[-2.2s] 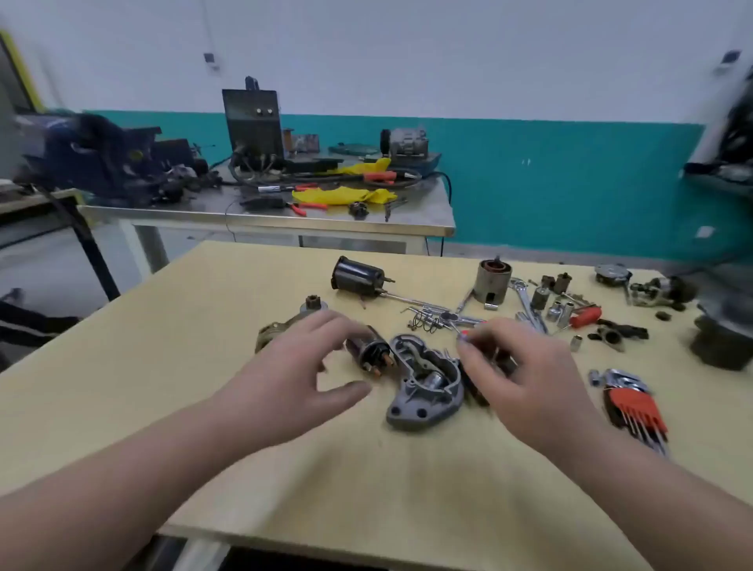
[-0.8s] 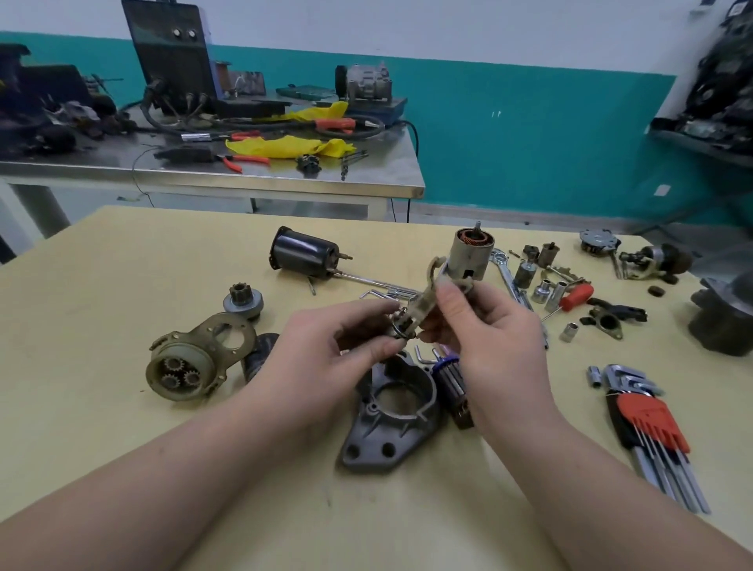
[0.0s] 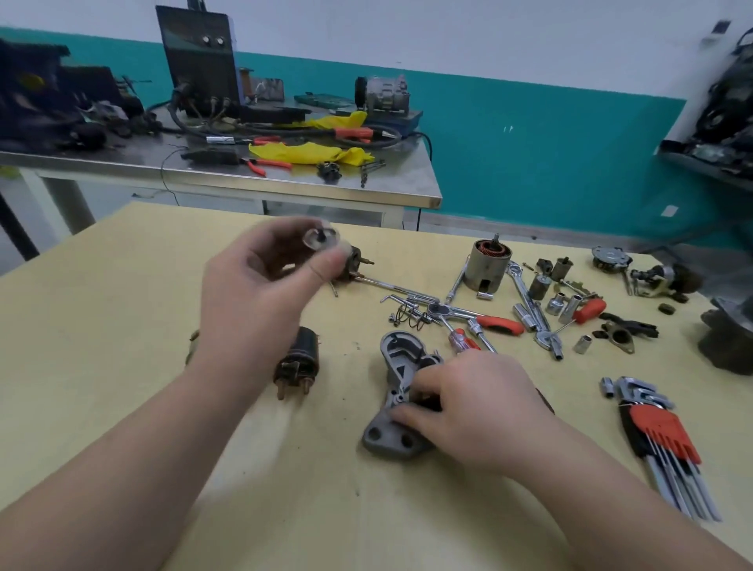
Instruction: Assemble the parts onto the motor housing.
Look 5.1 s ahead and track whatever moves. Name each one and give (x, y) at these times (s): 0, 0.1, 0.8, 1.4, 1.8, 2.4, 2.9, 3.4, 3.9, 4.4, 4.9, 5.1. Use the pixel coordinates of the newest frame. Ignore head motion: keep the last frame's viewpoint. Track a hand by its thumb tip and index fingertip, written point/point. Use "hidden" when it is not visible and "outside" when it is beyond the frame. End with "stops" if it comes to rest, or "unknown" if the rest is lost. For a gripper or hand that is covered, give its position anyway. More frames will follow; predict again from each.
grey cast metal housing: (400, 398) (404, 388) (223, 235) (235, 274) stops
silver cylindrical plunger: (320, 239) (259, 195) (187, 305) (185, 309) stops
beige plastic fork lever: hidden hidden hidden (239, 229) (303, 311) (303, 311) (303, 311) (303, 311) (303, 311) hidden hidden hidden
planetary gear plate with shaft: (194, 346) (194, 346) (194, 346) (194, 346) (194, 346) (243, 256) (397, 258) (393, 316) (413, 358) (335, 314) (282, 277) (295, 275)
black coil spring: (407, 316) (407, 316) (407, 316) (407, 316) (407, 316) (407, 316) (407, 316) (407, 316) (407, 316) (407, 316) (407, 312) (408, 285)
left hand: (340, 250)/(321, 225) (276, 205)/(261, 181) (206, 311)/(196, 302) (224, 320)/(191, 284) (216, 288)/(202, 288) (162, 216)/(210, 217) (363, 219)/(390, 265) (375, 249)/(419, 308) (404, 310)/(446, 356) (316, 262)/(358, 307) (251, 230)/(308, 262) (260, 233)/(328, 253)
right hand: (385, 398)/(429, 400) (390, 381)/(434, 394) (201, 220)/(237, 232) (212, 236)/(243, 242) (296, 263)/(318, 276) (314, 258)/(302, 270) (437, 234)/(430, 272) (441, 269)/(429, 309) (514, 269)/(505, 286) (472, 330)/(465, 319) (420, 314)/(429, 312) (407, 291)/(419, 295)

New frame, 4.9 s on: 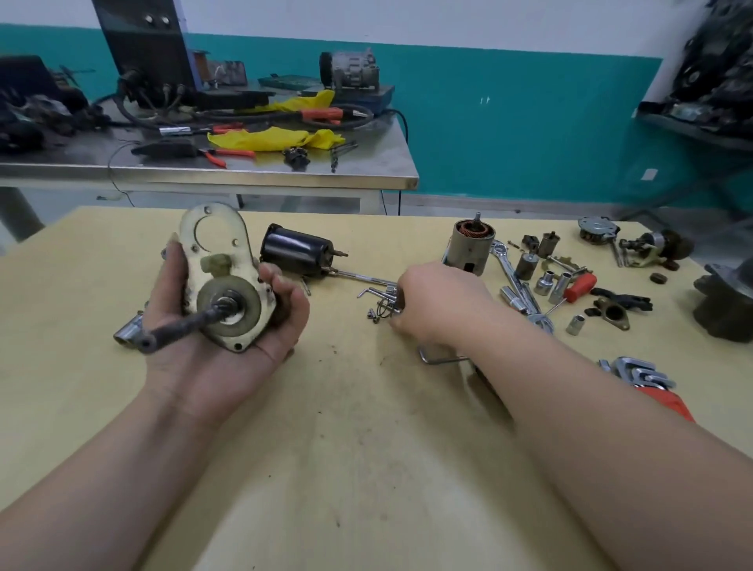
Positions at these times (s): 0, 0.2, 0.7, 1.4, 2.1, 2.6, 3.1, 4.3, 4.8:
planetary gear plate with shaft: (226, 286) (239, 286) (272, 305) (279, 307) (337, 351) (341, 350) (350, 356) (335, 348) (331, 346)
black coil spring: (386, 306) (383, 277) hidden hidden (293, 319) stops
small dark screw: (372, 314) (372, 314) (372, 314) (376, 308) (385, 338) (377, 335) (380, 333) hidden hidden
left hand: (187, 232)/(259, 265) (193, 236)/(281, 252) (244, 259)/(317, 272) (250, 262)/(321, 275) (324, 309)/(368, 325) (350, 316)/(368, 318) (355, 325)/(382, 329) (336, 316)/(360, 335) (334, 314)/(359, 333)
right hand: (401, 307)/(410, 305) (383, 284)/(397, 287) (370, 319)/(386, 313) (394, 304)/(394, 310) (384, 339)/(389, 330) (375, 344)/(378, 331) (386, 338)/(390, 330) (450, 345)/(434, 347) (426, 350)/(416, 349)

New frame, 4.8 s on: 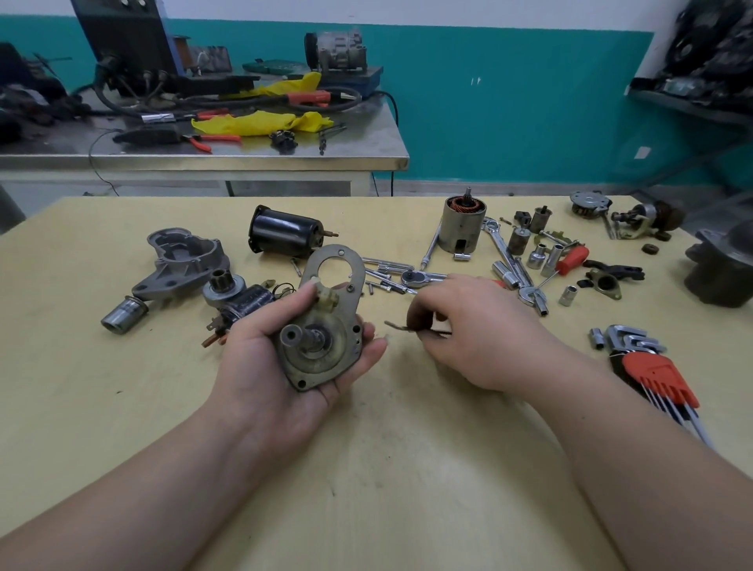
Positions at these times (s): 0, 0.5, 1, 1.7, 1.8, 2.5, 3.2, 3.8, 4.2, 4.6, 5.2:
planetary gear plate with shaft: (322, 324) (313, 316) (324, 317) (320, 314) (319, 315) (320, 315) (317, 314) (320, 318) (333, 324) (342, 332) (396, 304)
silver L-shaped hex key: (421, 331) (406, 345) (406, 345) (406, 345) (406, 345) (406, 345) (406, 345) (406, 345) (406, 345) hidden hidden
screwdriver with clear and red handle: hidden (451, 308) (444, 302) (426, 324) (426, 322) (440, 255) (527, 237) hidden hidden hidden (397, 354)
left hand: (322, 286)/(349, 305) (315, 285)/(345, 295) (301, 277)/(357, 294) (301, 276)/(362, 297) (299, 276)/(362, 296) (304, 282)/(360, 298) (298, 280)/(351, 295) (304, 282)/(355, 292) (317, 287)/(363, 296) (331, 293)/(373, 294) (294, 262)/(268, 257)
right hand: (418, 323)/(407, 323) (488, 259)/(474, 253) (434, 302)/(451, 302) (401, 334)/(421, 308) (402, 331)/(421, 307) (418, 265)/(435, 222) (501, 230)/(498, 192) (457, 245)/(449, 258) (382, 286)/(372, 278) (371, 295)/(362, 308) (420, 256)/(397, 269)

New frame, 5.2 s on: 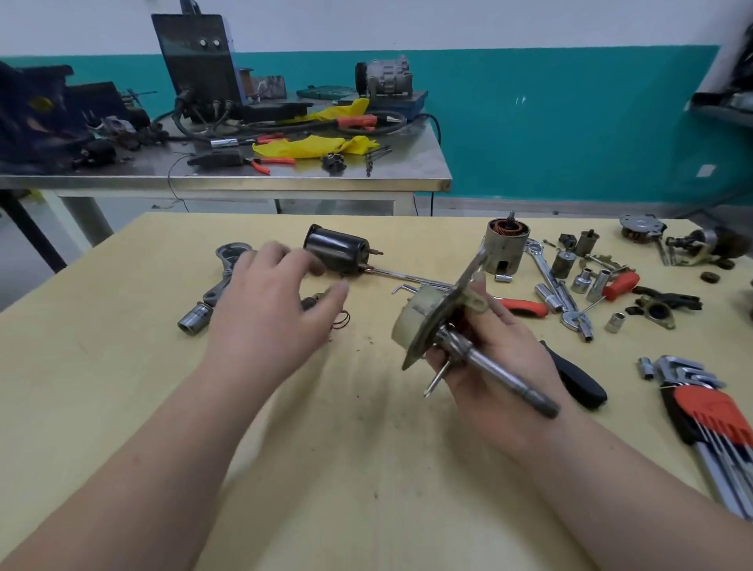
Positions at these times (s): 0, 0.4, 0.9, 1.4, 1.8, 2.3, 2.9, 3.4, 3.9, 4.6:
planetary gear plate with shaft: (441, 323) (442, 326) (423, 342) (425, 352) (430, 347) (441, 343) (434, 350) (432, 350) (432, 353) (422, 374)
black solenoid with copper terminals: (311, 305) (308, 306) (348, 279) (378, 304) (375, 294) (369, 296) (361, 293) (339, 300) (366, 302) (401, 322)
screwdriver with clear and red handle: (442, 370) (459, 362) (458, 366) (459, 372) (461, 369) (464, 367) (459, 374) (461, 370) (463, 375) hidden
left hand: (348, 280)/(324, 274) (341, 321)/(314, 282) (313, 257)/(375, 271) (393, 331)/(372, 264) (395, 337)/(369, 264) (370, 309)/(366, 260) (379, 313)/(353, 262) (308, 253)/(365, 292) (387, 318)/(363, 275) (402, 357)/(391, 274)
right hand: (465, 279)/(444, 290) (475, 281)/(444, 296) (454, 288)/(422, 300) (450, 289)/(416, 312) (458, 293)/(427, 315) (469, 286)/(441, 309) (461, 293)/(432, 318) (453, 291)/(427, 318) (451, 292)/(428, 321) (437, 310)/(412, 338)

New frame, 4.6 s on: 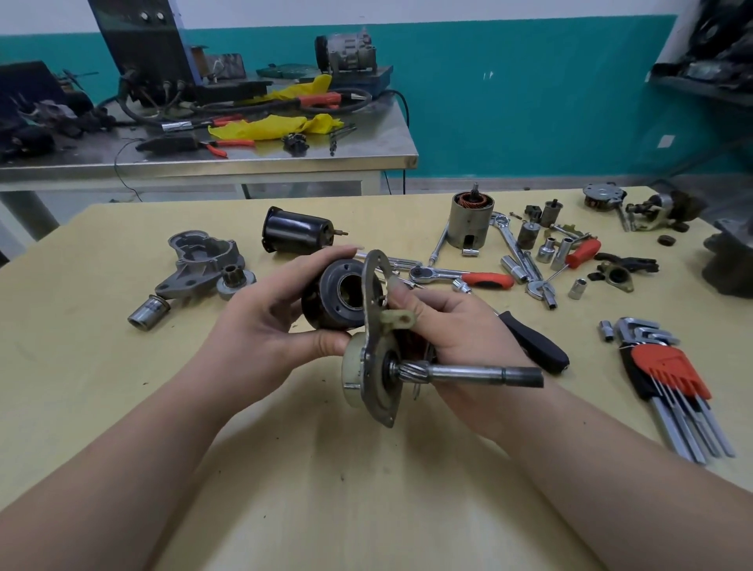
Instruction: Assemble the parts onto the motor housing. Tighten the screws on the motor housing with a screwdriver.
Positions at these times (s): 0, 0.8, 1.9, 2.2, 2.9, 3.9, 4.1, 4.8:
planetary gear plate with shaft: (379, 351) (357, 384) (357, 381) (362, 389) (354, 389) (346, 394) stops
black solenoid with copper terminals: (337, 294) (325, 334) (332, 326) (335, 331) (328, 331) (323, 335) stops
screwdriver with clear and red handle: hidden hidden hidden hidden hidden (399, 308) (432, 264) (413, 286)
left hand: (357, 335)/(347, 251) (318, 272)/(364, 291) (323, 273)/(356, 307) (347, 277)/(347, 322) (322, 286)/(347, 323) (318, 292)/(351, 335) (324, 295)/(354, 328) (325, 293)/(362, 321)
right hand: (388, 284)/(370, 315) (356, 319)/(350, 352) (359, 305)/(378, 354) (355, 317)/(383, 360) (348, 318)/(372, 364) (374, 319)/(376, 281) (399, 277)/(410, 217) (370, 314)/(403, 233)

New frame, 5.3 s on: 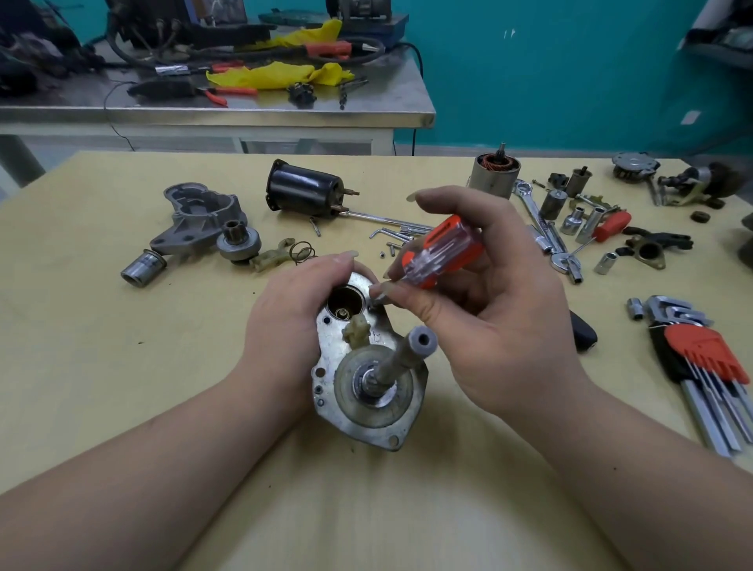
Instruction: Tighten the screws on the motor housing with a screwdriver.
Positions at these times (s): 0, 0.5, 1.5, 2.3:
screwdriver with clear and red handle: (435, 257) (429, 261) (416, 253) (409, 266)
small dark screw: (372, 306) (377, 310) (383, 313) (385, 314)
left hand: (341, 253)/(374, 287) (350, 263)/(384, 288) (356, 266)/(371, 282) (361, 274)/(381, 302)
right hand: (387, 289)/(419, 201) (397, 287)/(406, 199) (426, 254)/(420, 185) (419, 258)/(421, 201)

